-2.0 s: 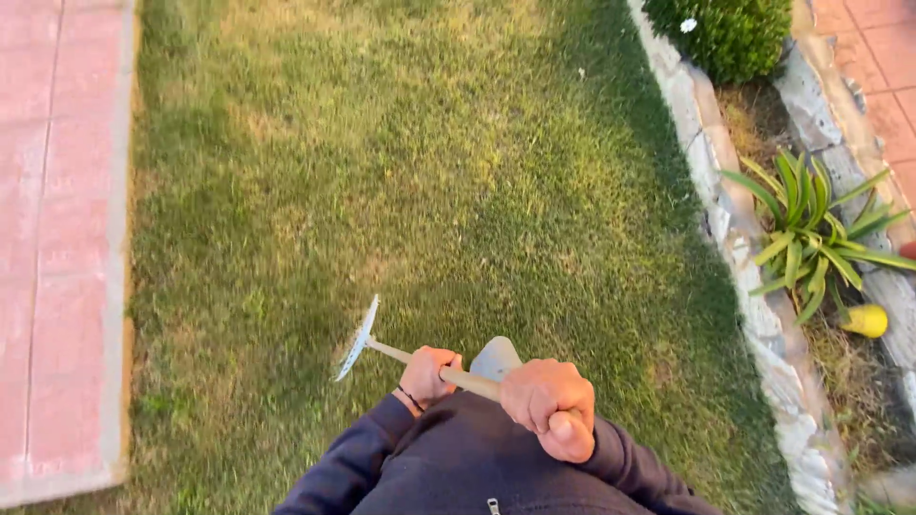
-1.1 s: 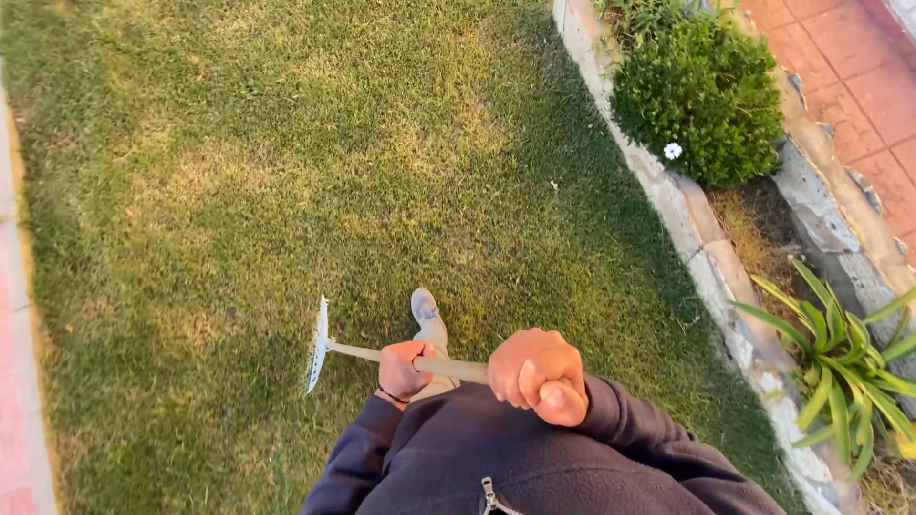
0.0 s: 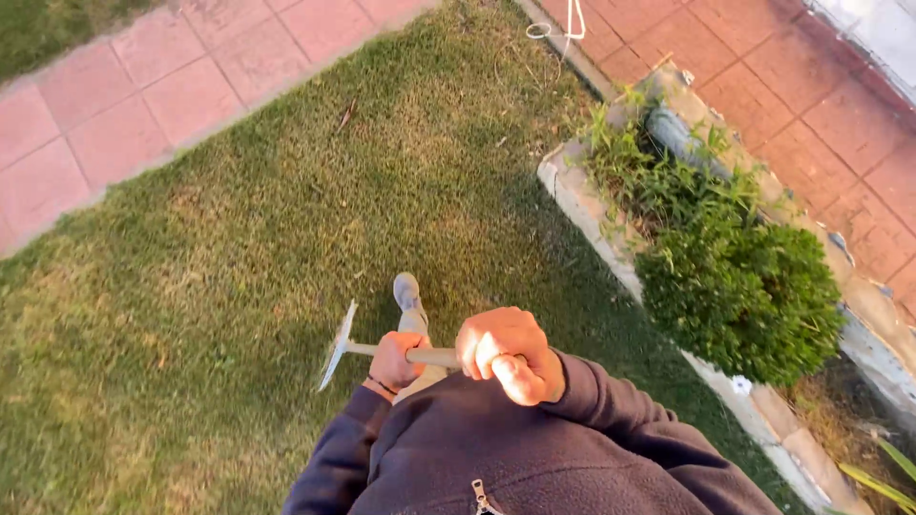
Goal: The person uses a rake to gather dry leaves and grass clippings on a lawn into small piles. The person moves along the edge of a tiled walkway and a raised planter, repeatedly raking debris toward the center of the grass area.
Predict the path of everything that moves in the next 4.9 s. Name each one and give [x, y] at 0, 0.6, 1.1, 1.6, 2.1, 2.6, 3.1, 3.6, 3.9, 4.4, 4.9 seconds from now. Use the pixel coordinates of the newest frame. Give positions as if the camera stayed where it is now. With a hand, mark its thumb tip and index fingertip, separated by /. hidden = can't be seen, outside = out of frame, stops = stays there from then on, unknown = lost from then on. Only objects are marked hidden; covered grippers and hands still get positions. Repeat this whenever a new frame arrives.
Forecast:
rake with wooden handle and white head: [418, 355] [397, 48] outside outside outside outside outside outside outside outside outside
white wire bird garden ornament: [567, 20] [567, 20] [567, 20] [567, 20] [549, 23] outside outside [588, 3] stops
left hand: [427, 341]/[408, 358] [411, 107]/[394, 115] outside outside outside outside outside outside outside outside outside
right hand: [499, 362]/[487, 382] outside outside outside outside outside outside outside outside outside outside

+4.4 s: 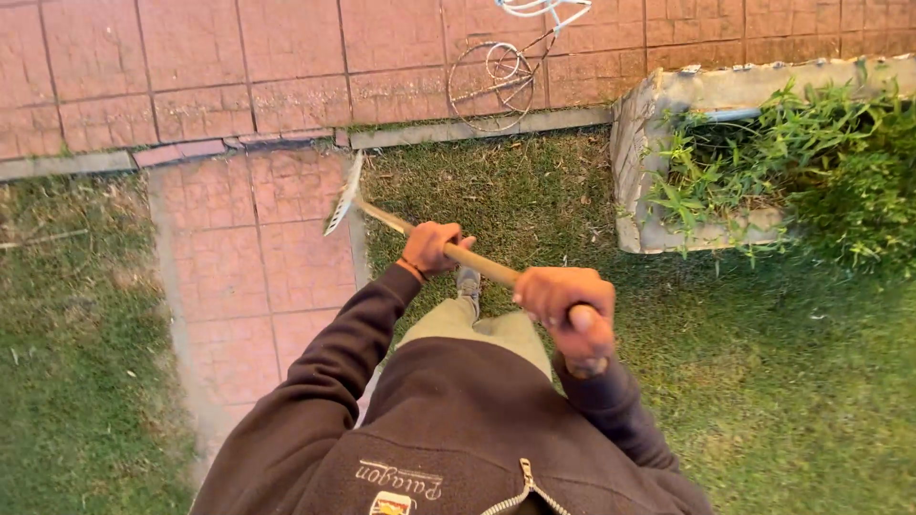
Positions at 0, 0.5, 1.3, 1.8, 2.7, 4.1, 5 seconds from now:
rake with wooden handle and white head: [458, 253] [451, 313] [434, 279] [605, 339] [687, 407] [664, 341] [697, 374]
pile of dry leaves and grass clippings: [515, 186] [515, 186] [515, 186] [521, 212] [587, 272] [581, 256] [600, 266]
left hand: [469, 241]/[451, 243] [468, 290]/[459, 289] [438, 271]/[433, 268] [594, 332]/[586, 325] [644, 388]/[646, 377] [625, 333]/[621, 325] [639, 354]/[641, 347]
right hand: [582, 319]/[554, 327] [517, 407]/[506, 427] [508, 334]/[500, 361] [790, 506]/outside outside [825, 494]/[773, 497] outside

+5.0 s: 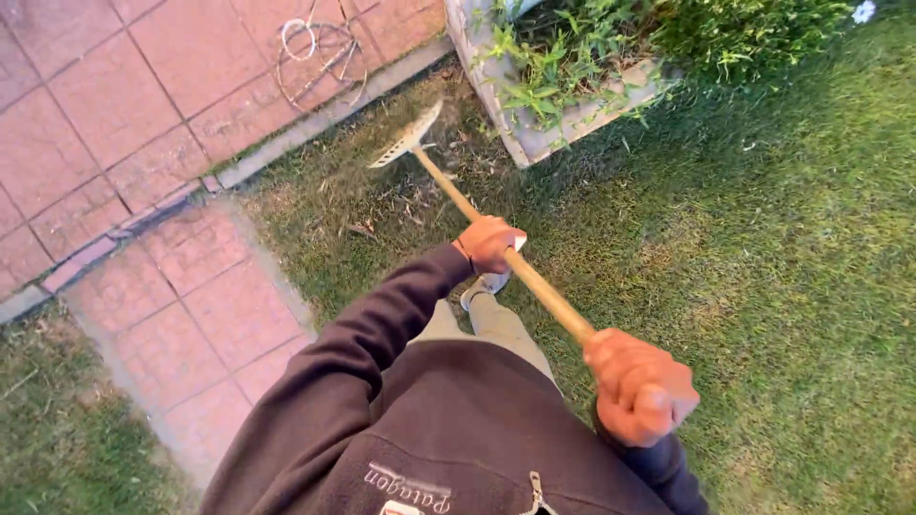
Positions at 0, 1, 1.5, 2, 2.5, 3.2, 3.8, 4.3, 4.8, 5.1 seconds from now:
rake with wooden handle and white head: [512, 257] [483, 219] [558, 221] [583, 283] [495, 233] [546, 300] [581, 351] [506, 252] [569, 342] [479, 294]
pile of dry leaves and grass clippings: [422, 193] [404, 196] [404, 196] [441, 207] [421, 214] [424, 240] [454, 243] [447, 223] [463, 237] [452, 239]
left hand: [507, 262]/[503, 254] [479, 220]/[476, 210] [550, 226]/[544, 218] [577, 282]/[571, 274] [500, 216]/[499, 211] [547, 279]/[544, 277] [578, 327]/[576, 322] [503, 222]/[504, 222] [569, 319]/[565, 313] [475, 261]/[478, 261]
right hand: [632, 388]/[619, 409] [543, 306]/[539, 322] [682, 346]/[685, 357] [728, 419]/[714, 433] [558, 339]/[540, 341] [644, 448]/[649, 459] outside [562, 342]/[561, 355] [675, 511]/outside [541, 439]/[535, 433]

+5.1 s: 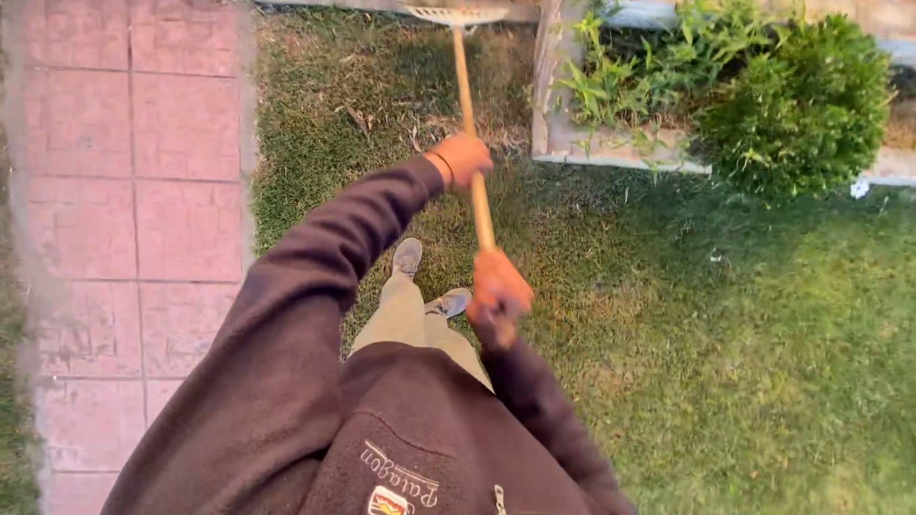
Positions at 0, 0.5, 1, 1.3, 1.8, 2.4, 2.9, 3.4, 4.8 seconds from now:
rake with wooden handle and white head: [475, 175] [432, 277] [395, 209] [429, 306] [364, 191] [433, 220] [459, 270] [446, 217] [555, 233]
pile of dry leaves and grass clippings: [465, 139] [456, 143] [458, 141] [436, 149] [459, 137] [459, 137] [471, 144] [504, 171] [504, 171]
left hand: [472, 173]/[475, 175] [436, 263]/[437, 261] [418, 209]/[412, 213] [440, 298]/[443, 295] [387, 182]/[384, 186] [439, 224]/[431, 220] [463, 282]/[462, 274] [450, 225]/[443, 220] [526, 243]/[526, 230]
right hand: [480, 297]/[473, 294] [422, 405]/[423, 414] [371, 312]/[366, 308] [426, 482]/[427, 489] [368, 273]/[361, 284] [491, 338]/[485, 348] [456, 381]/[458, 407] [475, 313]/[455, 315] [698, 350]/[682, 348]

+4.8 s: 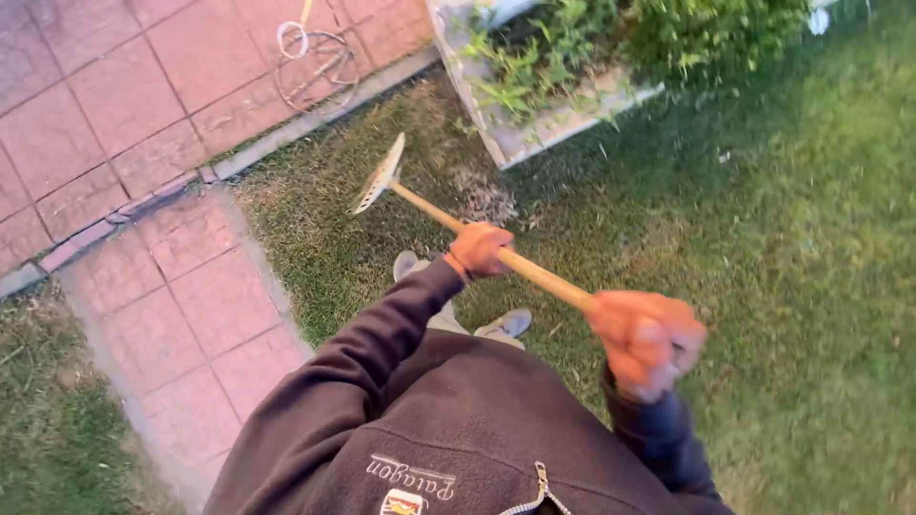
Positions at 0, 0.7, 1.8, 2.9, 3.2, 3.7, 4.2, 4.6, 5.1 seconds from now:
rake with wooden handle and white head: [507, 256] [354, 114] [433, 115] [445, 74] [477, 64] [441, 91] [430, 100] [425, 144] [426, 167]
left hand: [507, 261]/[501, 250] [392, 147]/[383, 149] [461, 176]/[456, 167] [460, 119]/[451, 116] [493, 116]/[481, 117] [460, 140]/[452, 137] [446, 135]/[437, 137] [450, 173]/[433, 174] [435, 192]/[431, 181]
right hand: [623, 324]/[613, 326] [356, 17]/[381, 66] [434, 57]/[425, 90] [516, 7]/[501, 58] outside/[532, 52] [495, 67]/[479, 114] [453, 96]/[427, 121] [437, 140]/[413, 167] [435, 197]/[441, 224]

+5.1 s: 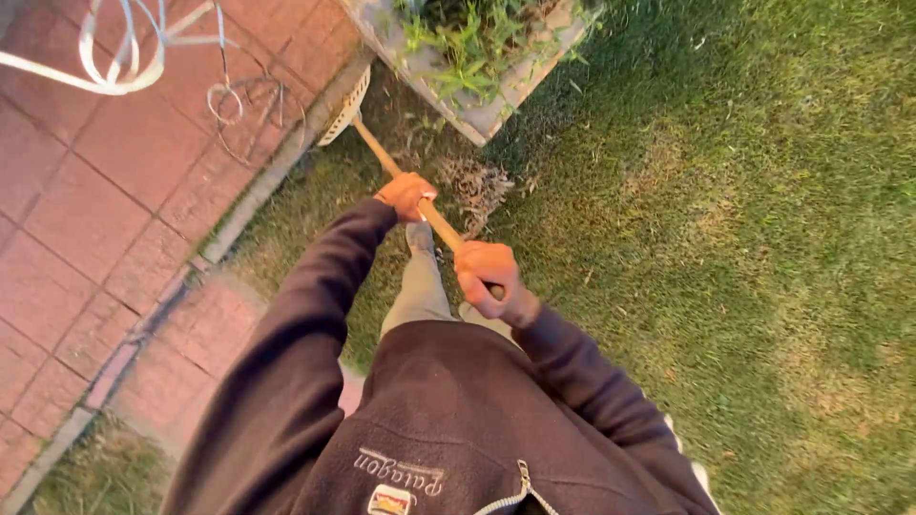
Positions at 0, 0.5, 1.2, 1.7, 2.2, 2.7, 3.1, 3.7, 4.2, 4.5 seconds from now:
rake with wooden handle and white head: [425, 207] [545, 299] [492, 322] [421, 313] [445, 354] [590, 324] [587, 384] [617, 424] [610, 478] [667, 432]
pile of dry leaves and grass clippings: [475, 189] [475, 200] [434, 235] [418, 244] [418, 244] [475, 254] [490, 272] [495, 274] [543, 256] [543, 256]
left hand: [433, 211]/[426, 202] [544, 300]/[529, 278] [497, 300]/[502, 291] [452, 297]/[447, 288] [470, 328]/[462, 321] [595, 297]/[584, 292] [592, 336]/[574, 337] [623, 360]/[612, 365] [583, 424]/[578, 429] [632, 386]/[626, 386]
right hand: [469, 272]/[483, 292] [694, 475]/[677, 481] [553, 500]/outside [452, 446]/[457, 457] [526, 513]/outside [740, 460]/[731, 459] outside outside outside outside

